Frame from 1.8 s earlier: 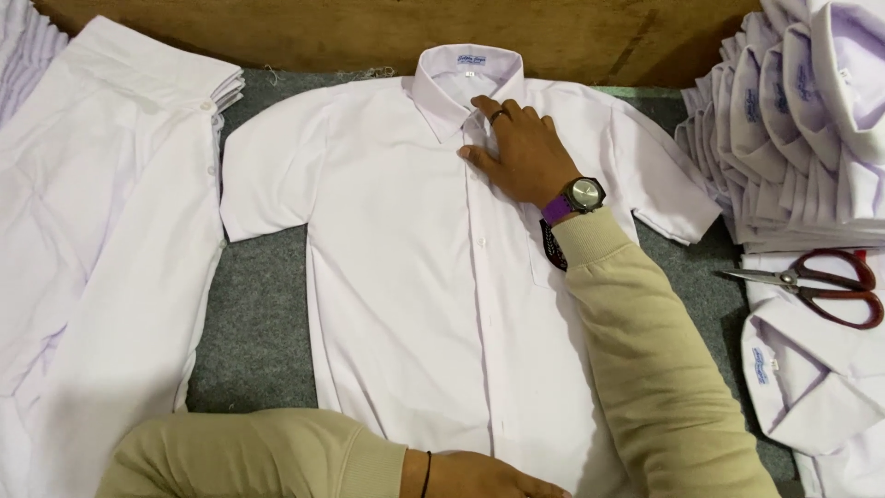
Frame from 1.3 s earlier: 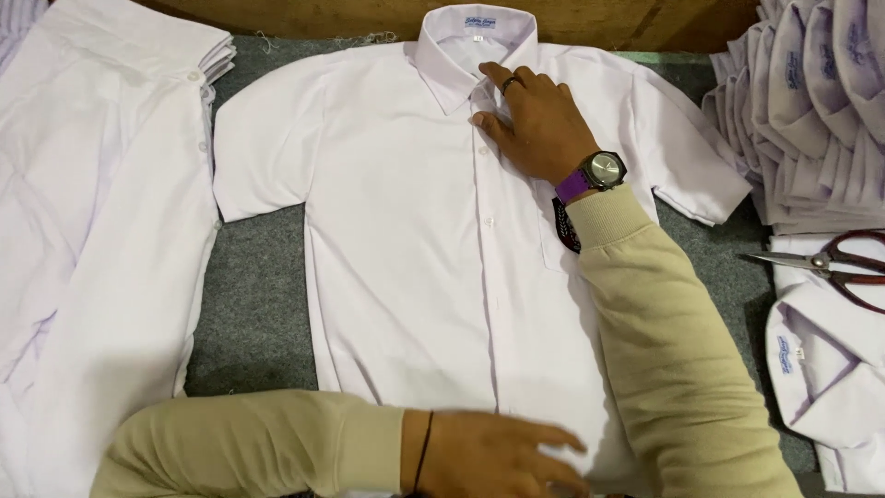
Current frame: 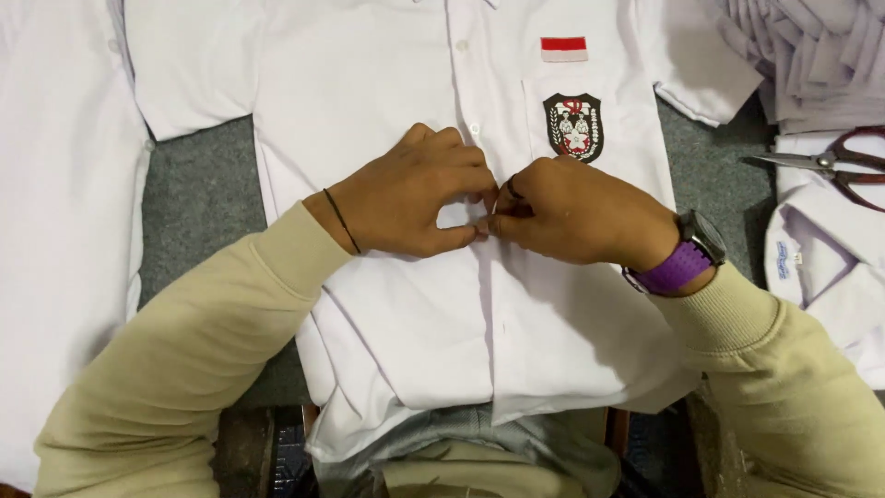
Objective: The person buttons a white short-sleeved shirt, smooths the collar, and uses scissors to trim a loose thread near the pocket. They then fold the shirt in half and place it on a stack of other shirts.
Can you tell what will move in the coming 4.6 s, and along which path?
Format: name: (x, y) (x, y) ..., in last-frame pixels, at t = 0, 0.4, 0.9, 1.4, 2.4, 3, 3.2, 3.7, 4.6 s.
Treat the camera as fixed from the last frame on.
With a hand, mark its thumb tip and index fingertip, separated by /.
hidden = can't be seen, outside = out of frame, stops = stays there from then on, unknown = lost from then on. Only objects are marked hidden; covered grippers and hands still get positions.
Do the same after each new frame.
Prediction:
left hand: (481, 234)/(479, 215) (475, 232)/(477, 217) (478, 226)/(481, 214) (492, 229)/(487, 220) (491, 222)/(490, 225) (485, 229)/(486, 217) (479, 224)/(485, 215) (486, 223)/(490, 211) (438, 279)/(427, 244)
right hand: (489, 228)/(523, 238) (501, 217)/(522, 248) (512, 217)/(501, 234) (510, 207)/(508, 236) (515, 213)/(511, 231) (518, 216)/(520, 232) (517, 218)/(517, 233) (510, 219)/(511, 230) (509, 233)/(528, 248)

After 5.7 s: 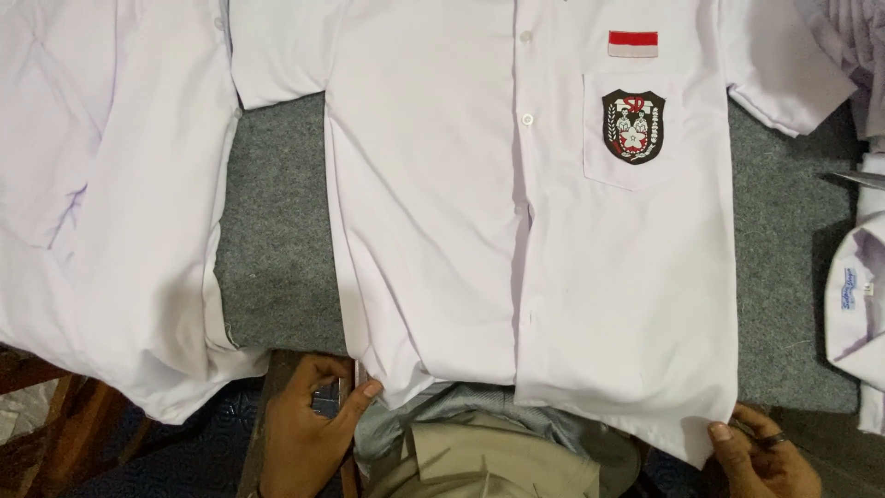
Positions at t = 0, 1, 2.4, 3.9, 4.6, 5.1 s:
white short-sleeved shirt with pocket badge: (528, 166) (526, 166) (500, 171) (510, 169) (504, 164) (504, 163)
left hand: (375, 387)/(339, 372) (335, 421)/(340, 425) (309, 379)/(305, 394) (315, 385)/(315, 368) (315, 381)/(316, 400) (329, 405)/(325, 422)
right hand: (713, 426)/(723, 408) (689, 445)/(696, 431) (273, 319)/(307, 293) (257, 159)/(324, 142) (315, 279)/(307, 232) (341, 175)/(315, 117)

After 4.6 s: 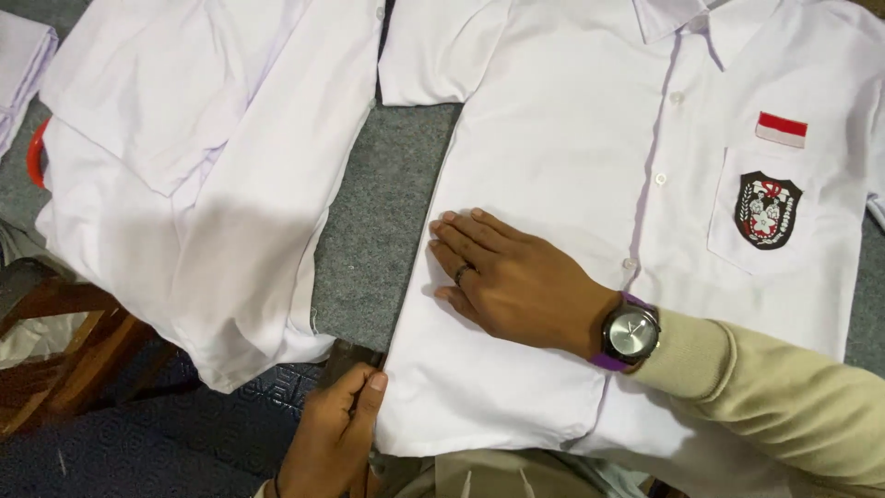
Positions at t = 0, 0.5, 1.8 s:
left hand: (385, 385)/(380, 404) (401, 415)/(392, 431) (624, 273)/(615, 254)
right hand: (434, 291)/(433, 241) (474, 191)/(459, 128) (645, 276)/(698, 309)

